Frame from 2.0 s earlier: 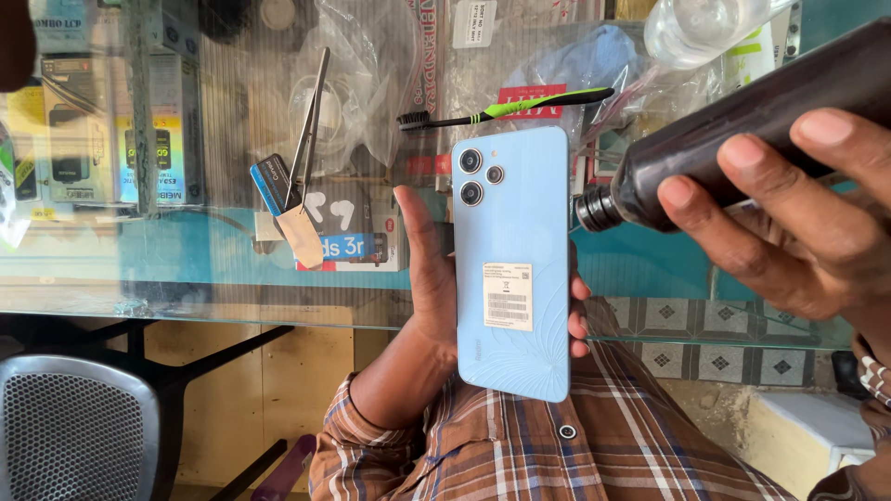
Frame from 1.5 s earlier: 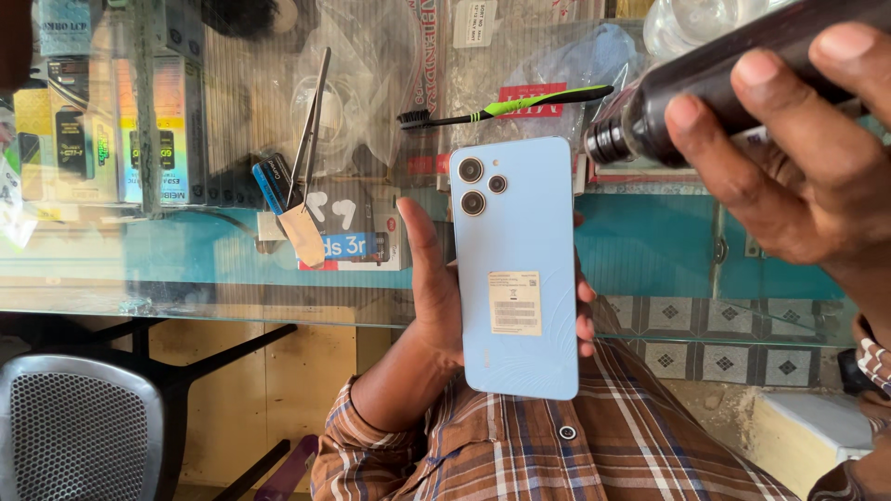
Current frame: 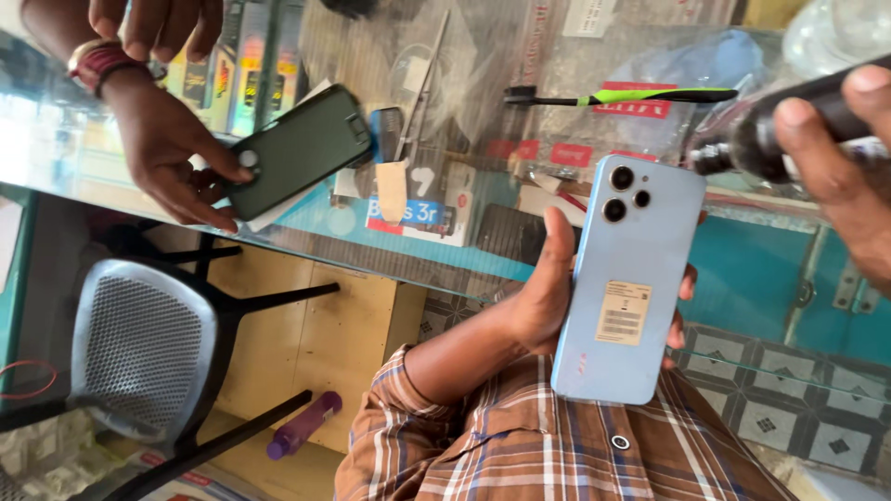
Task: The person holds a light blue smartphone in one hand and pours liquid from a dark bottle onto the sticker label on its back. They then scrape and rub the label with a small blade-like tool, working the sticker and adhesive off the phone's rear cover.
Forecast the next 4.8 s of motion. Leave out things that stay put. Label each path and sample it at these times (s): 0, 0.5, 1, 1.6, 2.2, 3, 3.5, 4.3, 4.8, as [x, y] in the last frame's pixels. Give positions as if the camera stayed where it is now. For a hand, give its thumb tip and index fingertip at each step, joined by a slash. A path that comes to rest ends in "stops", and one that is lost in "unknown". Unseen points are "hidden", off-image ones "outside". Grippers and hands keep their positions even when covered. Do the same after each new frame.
light blue smartphone: [628, 280] [603, 282] [601, 271] [590, 243] [558, 216] [517, 189] [517, 190] [515, 190] [481, 218]
dark brown bottle: [814, 125] [880, 95] [819, 103] [776, 179] [755, 245] [802, 265] [843, 237] [877, 218] outside
left hand: [538, 210]/[672, 239] [508, 223]/[654, 257] [502, 209]/[650, 244] [489, 186]/[651, 201] [447, 180]/[603, 172] [391, 184]/[515, 112] [384, 185]/[515, 113] [378, 179]/[517, 105] [348, 199]/[504, 149]
right hand: [835, 145]/[799, 124] [794, 146]/[770, 112] [717, 159]/[685, 139] [673, 249]/[649, 215] [666, 316]/[637, 281] [706, 333]/[671, 309] [730, 296]/[711, 268] [745, 272]/[733, 243] [841, 171]/outside

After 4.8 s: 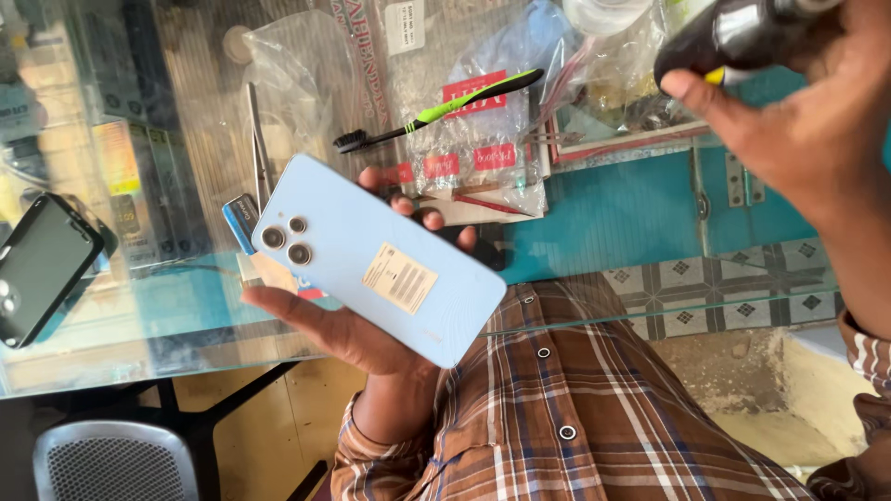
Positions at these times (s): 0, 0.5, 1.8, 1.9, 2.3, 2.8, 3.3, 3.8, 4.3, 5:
light blue smartphone: [379, 260] [403, 258] [410, 289] [405, 285] [400, 287] [390, 280] [411, 273] [418, 295] [428, 295] [435, 268]
dark brown bottle: [745, 35] [688, 53] stops
small metal scalpel blade: hidden hidden [598, 339] [594, 343] [578, 354] [555, 368] [597, 339] [585, 285] [585, 287] [573, 243]
left hand: [238, 296]/[370, 189] [326, 375]/[354, 191] [298, 409]/[364, 238] [280, 402]/[357, 230] [269, 401]/[356, 234] [274, 403]/[368, 231] [275, 386]/[385, 218] [282, 393]/[398, 249] [301, 399]/[417, 250] [290, 335]/[447, 208]
right hand: [681, 92]/[743, 18] [552, 241]/[571, 141] [597, 355]/[608, 319] [592, 357]/[604, 324] [577, 371]/[588, 334] [552, 387]/[559, 370] [602, 353]/[608, 323] [570, 280]/[592, 264] [577, 293]/[596, 272] [584, 242]/[603, 240]

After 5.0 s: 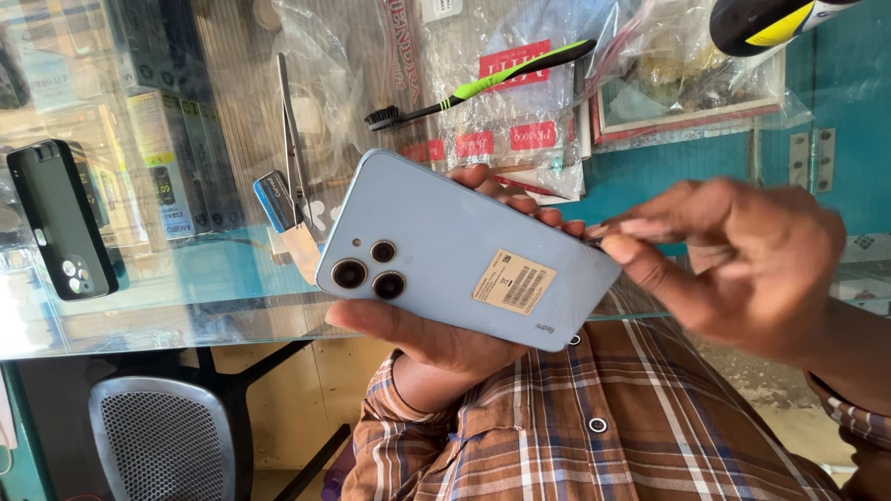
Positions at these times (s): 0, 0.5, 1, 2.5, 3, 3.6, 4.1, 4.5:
light blue smartphone: [465, 253] [463, 244] [461, 237] [480, 221] [481, 222] [464, 227] [481, 218] [475, 215]
dark brown bottle: [768, 21] [768, 21] [768, 21] [768, 21] [768, 21] [768, 21] [778, 66] [810, 96]
small metal scalpel blade: [613, 232] [600, 232] [610, 212] [583, 212] [581, 215] [560, 202] [584, 179] [579, 165]
left hand: [318, 316]/[479, 191] [326, 298]/[476, 175] [315, 274]/[452, 170] [349, 190]/[502, 146] [353, 186]/[498, 139] [336, 197]/[472, 136] [339, 197]/[478, 115] [331, 218]/[462, 113]
right hand: [626, 232]/[647, 231] [606, 251]/[635, 243] [609, 232]/[626, 223] [582, 227]/[594, 219] [579, 234]/[582, 229] [692, 166]/[744, 97] [764, 97]/[828, 43] [748, 156]/[731, 169]

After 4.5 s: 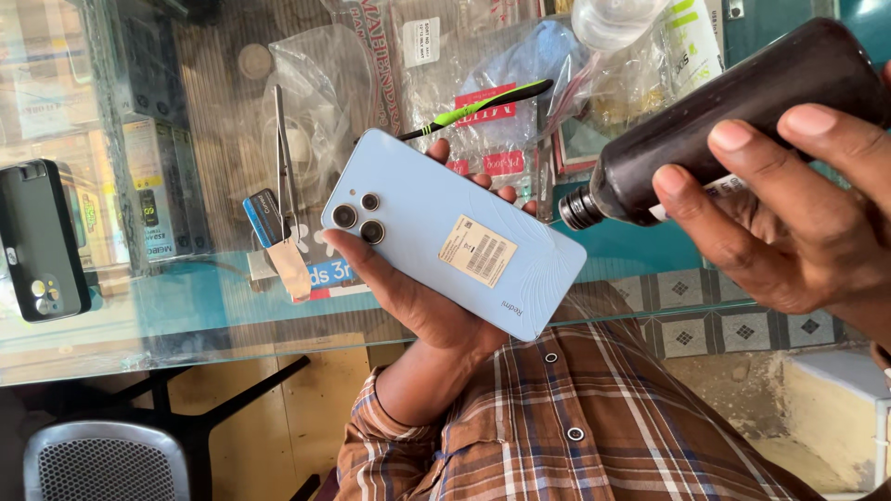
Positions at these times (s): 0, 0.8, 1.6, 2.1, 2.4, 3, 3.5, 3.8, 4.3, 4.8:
light blue smartphone: [452, 234] [444, 235] [435, 213] [436, 220] [437, 222] [430, 223] [447, 235] [466, 247] [480, 256] [477, 258]
dark brown bottle: [727, 128] [704, 142] [652, 146] [671, 108] [665, 126] [675, 139] [691, 100] [685, 84] [674, 89] [674, 89]
small metal scalpel blade: [544, 188] [532, 180] [544, 163] [524, 177] [516, 165] [508, 163] [543, 208] [573, 243] [584, 263] [580, 250]
left hand: [317, 235]/[440, 143] [313, 250]/[425, 158] [320, 220]/[406, 149] [315, 220]/[414, 142] [315, 229]/[413, 145] [313, 243]/[394, 155] [315, 236]/[448, 145] [334, 233]/[484, 180] [355, 222]/[510, 177] [353, 240]/[495, 178]
right hand: [686, 180]/[672, 188] [651, 215]/[637, 213] [644, 184]/[608, 183] [660, 164]/[627, 154] [652, 189]/[615, 179] [660, 178]/[615, 182] [658, 157]/[718, 78] [668, 147]/[750, 70] [589, 284]/[575, 263] [580, 262]/[573, 253]

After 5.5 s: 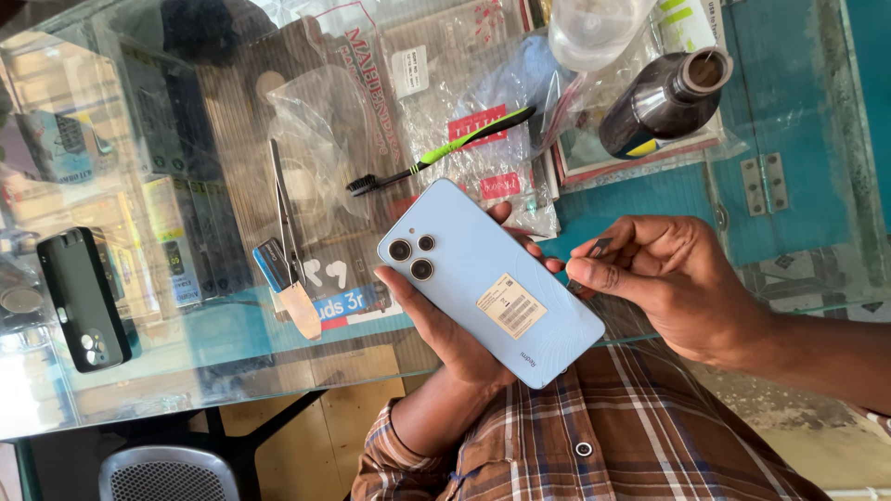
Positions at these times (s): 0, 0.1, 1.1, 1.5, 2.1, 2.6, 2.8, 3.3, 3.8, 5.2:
light blue smartphone: [490, 283] [489, 282] [485, 278] [467, 280] [462, 274] [481, 267] [477, 270] [470, 271] [467, 270] [484, 271]
small metal scalpel blade: [589, 262] [588, 261] [583, 260] [573, 258] [567, 258] [549, 248] [563, 253] [570, 262] [571, 264] [573, 246]
left hand: [372, 271]/[501, 204] [372, 266]/[499, 205] [369, 263]/[500, 202] [345, 275]/[469, 199] [341, 264]/[468, 193] [359, 241]/[487, 189] [357, 257]/[485, 190] [350, 257]/[483, 191] [349, 252]/[466, 188] [365, 253]/[491, 205]
right hand: [587, 274]/[586, 269] [584, 275]/[582, 268] [585, 279]/[582, 270] [570, 278]/[561, 264] [565, 284]/[548, 270] [571, 269]/[556, 257] [574, 271]/[562, 260] [570, 286]/[552, 273] [568, 285]/[557, 280] [571, 269]/[567, 258]

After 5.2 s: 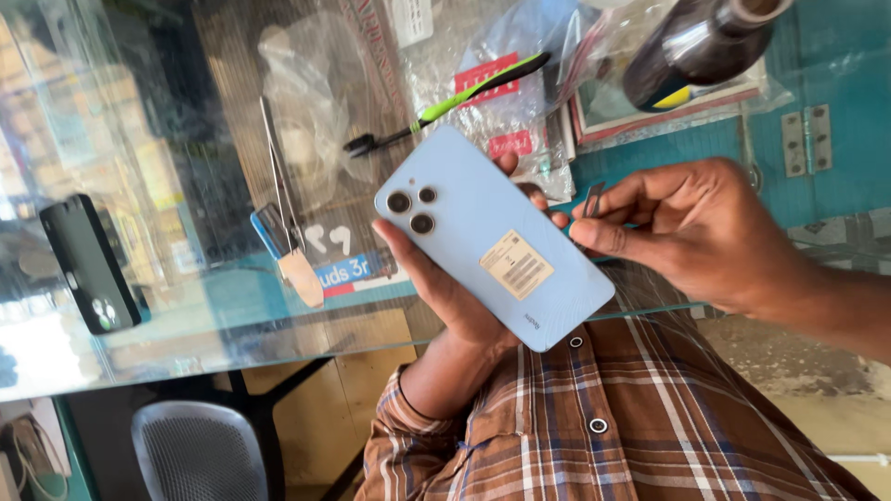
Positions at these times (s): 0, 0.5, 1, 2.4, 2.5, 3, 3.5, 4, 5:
light blue smartphone: [493, 238] [212, 295] [467, 250] [514, 250] [512, 250] [501, 260] stops
small metal scalpel blade: [589, 212] [242, 225] [555, 235] [620, 232] [618, 232] [626, 238] [598, 240] [608, 229] [602, 227]
left hand: [368, 219]/[501, 167] [103, 325]/[154, 221] [345, 236]/[456, 166] [390, 231]/[538, 183] [390, 234]/[536, 184] [370, 265]/[507, 191] [376, 263]/[502, 187] [378, 248]/[519, 190] [373, 257]/[508, 186]
right hand: [585, 236]/[581, 224] [806, 267]/[755, 229] [709, 297]/[677, 239] [623, 244]/[635, 242] [621, 244]/[630, 242] [623, 253]/[638, 246] [605, 254]/[619, 250] [611, 241]/[620, 237] [605, 242]/[613, 238]

